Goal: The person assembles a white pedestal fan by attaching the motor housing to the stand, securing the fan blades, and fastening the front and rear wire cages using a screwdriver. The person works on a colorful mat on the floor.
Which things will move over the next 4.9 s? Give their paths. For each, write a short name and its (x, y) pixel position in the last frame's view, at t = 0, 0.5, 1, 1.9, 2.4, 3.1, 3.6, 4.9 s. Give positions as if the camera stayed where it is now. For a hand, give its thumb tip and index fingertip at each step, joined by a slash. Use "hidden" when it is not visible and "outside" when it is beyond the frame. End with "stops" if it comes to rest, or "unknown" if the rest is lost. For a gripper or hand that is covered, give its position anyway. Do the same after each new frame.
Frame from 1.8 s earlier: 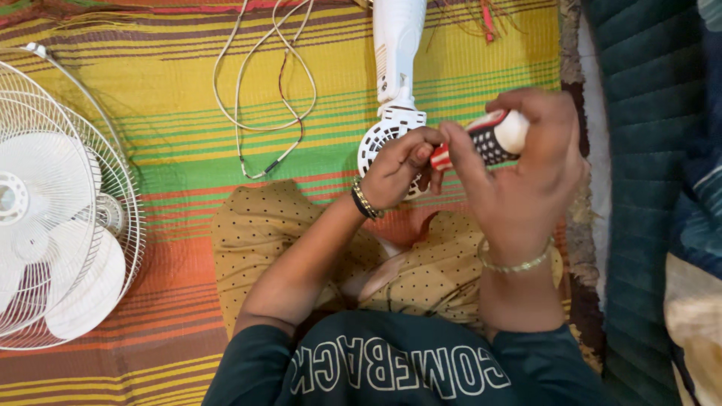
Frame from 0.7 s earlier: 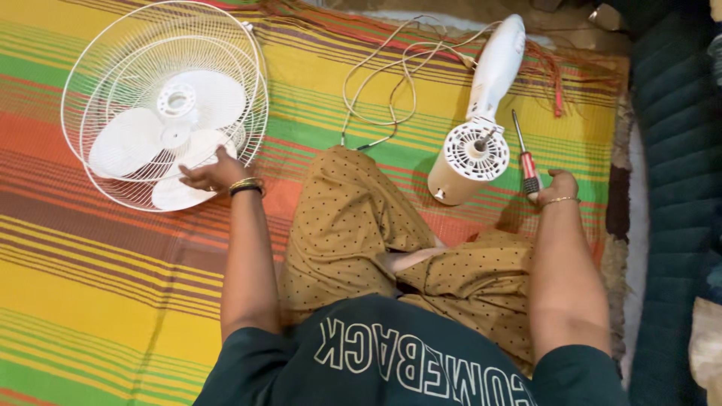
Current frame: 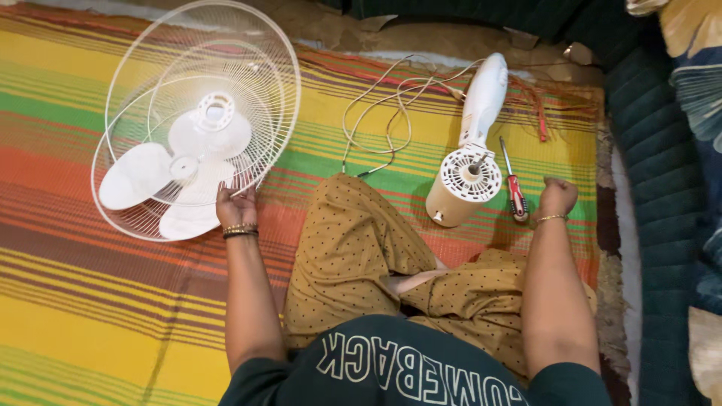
white rear wire cage with open hub: (209, 105) (465, 122) (486, 156) (480, 162) (480, 169) (484, 154) (482, 159) (486, 166)
white front wire cage with solid center: (180, 164) (180, 164) (180, 164) (180, 164) (180, 164) (180, 164) (196, 160) (253, 132)
white perforated plastic lock nut: (241, 160) (241, 160) (241, 160) (241, 160) (241, 160) (241, 160) (241, 160) (296, 174)
left hand: (229, 187)/(228, 177) (312, 123)/(338, 116) (357, 102)/(377, 116) (364, 109)/(377, 126) (368, 111)/(379, 130) (299, 130)/(283, 120) (271, 190)/(275, 183) (298, 189)/(295, 185)
right hand: (546, 170)/(548, 172) (668, 167)/(621, 122) (665, 166)/(635, 127) (672, 144)/(627, 133) (630, 151)/(615, 137) (600, 145)/(603, 133) (607, 146)/(601, 139) (608, 166)/(614, 150)

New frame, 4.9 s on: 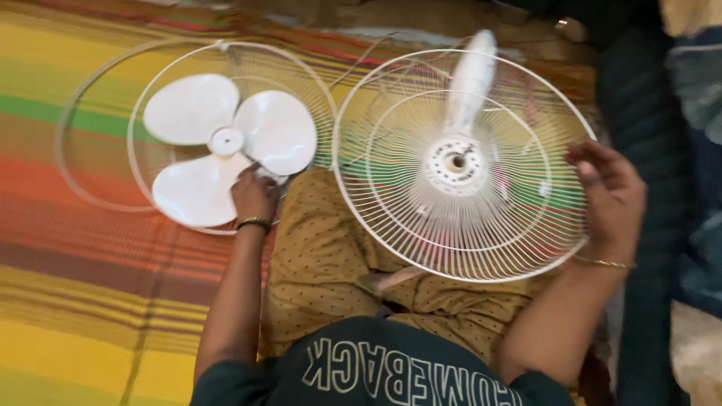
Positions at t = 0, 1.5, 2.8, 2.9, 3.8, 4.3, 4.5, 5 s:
white rear wire cage with open hub: (460, 164) (453, 141) (458, 146) (457, 145) (456, 144) (457, 146) stops
white perforated plastic lock nut: (269, 174) (442, 124) (450, 132) stops
left hand: (274, 188)/(271, 184) (361, 88)/(336, 66) (366, 95)/(344, 75) (366, 94)/(344, 74) (363, 94)/(341, 75) (365, 98)/(342, 77) stops
right hand: (581, 163)/(587, 146) (443, 174)/(444, 93) (441, 170)/(466, 135) (435, 164)/(472, 146) (433, 145)/(476, 151) (431, 152)/(476, 141) (439, 163)/(466, 134) (432, 166)/(473, 140)

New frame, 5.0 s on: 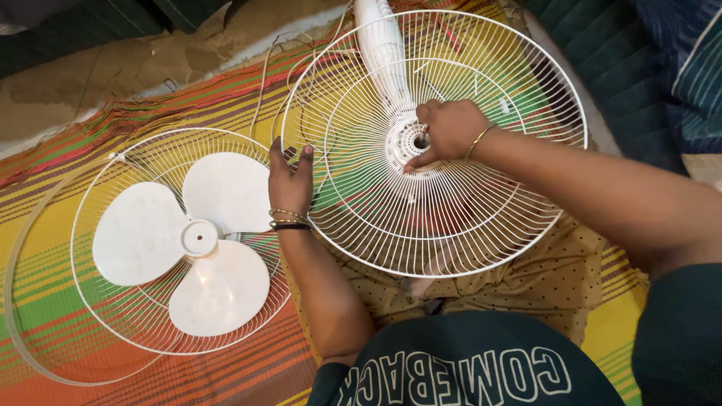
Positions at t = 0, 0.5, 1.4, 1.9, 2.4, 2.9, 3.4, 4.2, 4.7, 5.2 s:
white rear wire cage with open hub: (426, 142) (420, 138) (418, 134) (422, 131) (410, 141) (411, 144) (414, 147) (410, 144) (413, 144) (415, 138)
left hand: (309, 147)/(275, 138) (305, 148)/(273, 140) (298, 156)/(273, 138) (348, 156)/(316, 129) (436, 160)/(382, 114) (430, 167)/(402, 116) (415, 183)/(425, 122) (439, 155)/(406, 119) (431, 169)/(428, 120) (443, 148)/(393, 112)
right hand: (410, 172)/(433, 123) (423, 173)/(402, 114) (390, 155)/(419, 106) (408, 139)/(422, 112) (524, 77)/(531, 45) (512, 92)/(508, 70) (518, 96)/(512, 75) (511, 99)/(511, 83) (525, 83)/(516, 76) (557, 61)/(555, 34)

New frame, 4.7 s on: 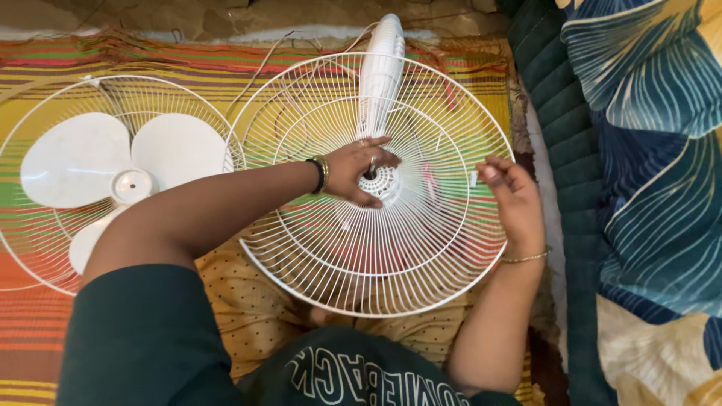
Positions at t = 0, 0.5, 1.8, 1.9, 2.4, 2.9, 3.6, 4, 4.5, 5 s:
white perforated plastic lock nut: (376, 178) (379, 172) (377, 175) (376, 175) (377, 174) (377, 183) (376, 184) (366, 182) (358, 176) (358, 176)
left hand: (377, 208)/(396, 163) (397, 195)/(369, 141) (383, 205)/(385, 150) (382, 205)/(386, 151) (384, 202)/(386, 149) (384, 209)/(385, 156) (383, 211)/(388, 156) (372, 210)/(364, 145) (244, 135)/(228, 111) (248, 161)/(235, 114)
right hand: (489, 170)/(488, 160) (521, 164)/(531, 139) (514, 177)/(508, 141) (513, 175)/(507, 142) (509, 177)/(508, 142) (505, 207)/(516, 171) (449, 288)/(502, 264) (468, 277)/(481, 257) (380, 199)/(399, 136) (362, 195)/(394, 144)

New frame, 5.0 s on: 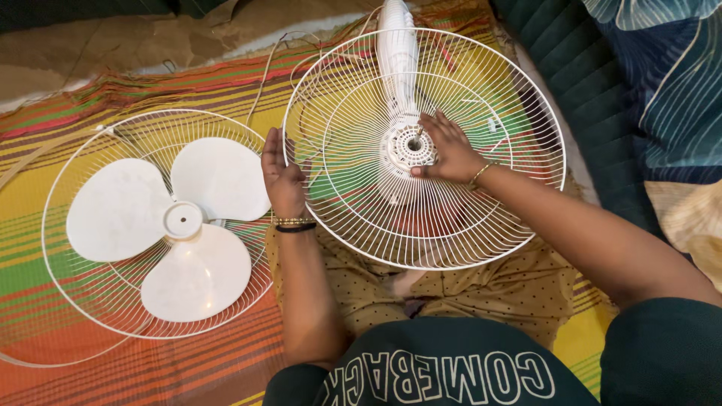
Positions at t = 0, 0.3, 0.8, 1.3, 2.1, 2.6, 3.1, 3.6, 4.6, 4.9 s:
white rear wire cage with open hub: (419, 147) (413, 145) (420, 145) (429, 149) (426, 153) (426, 151) (438, 156) (441, 140) (461, 137) (461, 137)
white three-blade fan propeller: (183, 220) (183, 220) (183, 220) (183, 220) (184, 206) (197, 198) (145, 115) (405, 109) (445, 119) (445, 116)
left hand: (298, 171)/(274, 130) (296, 171)/(268, 133) (296, 167)/(276, 136) (215, 223)/(177, 225) (190, 267)/(138, 282) (170, 261)/(173, 262) (163, 228)/(167, 209) (325, 202)/(322, 186) (367, 177)/(342, 157) (370, 175)/(344, 159)
right hand: (411, 173)/(423, 118) (404, 172)/(425, 124) (404, 171)/(432, 123) (404, 168)/(435, 124) (406, 170)/(441, 128) (407, 171)/(440, 129) (415, 176)/(450, 135) (485, 119)/(479, 110) (535, 110)/(533, 96) (537, 107)/(537, 92)

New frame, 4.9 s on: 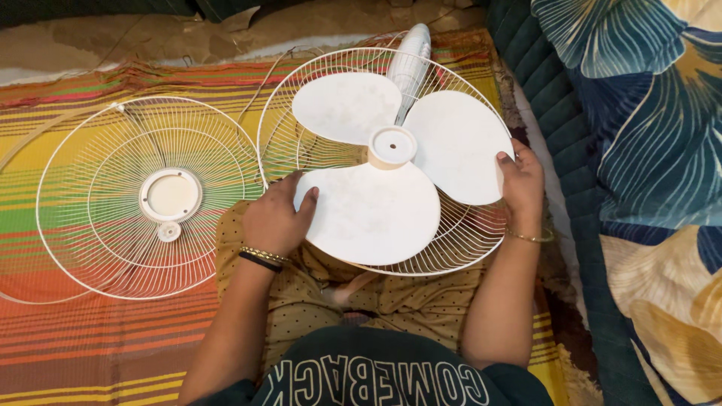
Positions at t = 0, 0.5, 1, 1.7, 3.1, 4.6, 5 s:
white three-blade fan propeller: (393, 147) (375, 137) (380, 111) (382, 132) (381, 132) (373, 147) (373, 147)
left hand: (313, 190)/(296, 170) (268, 158)/(272, 156) (272, 146)/(274, 129) (275, 176)/(271, 152) (276, 176)/(274, 190) (265, 173)/(241, 152) (267, 171)/(247, 151)
right hand: (500, 153)/(505, 139) (513, 151)/(508, 128) (505, 157)/(505, 153) (508, 164)/(513, 164) (502, 154)/(511, 153) (440, 181)/(450, 161) (437, 180)/(446, 162)

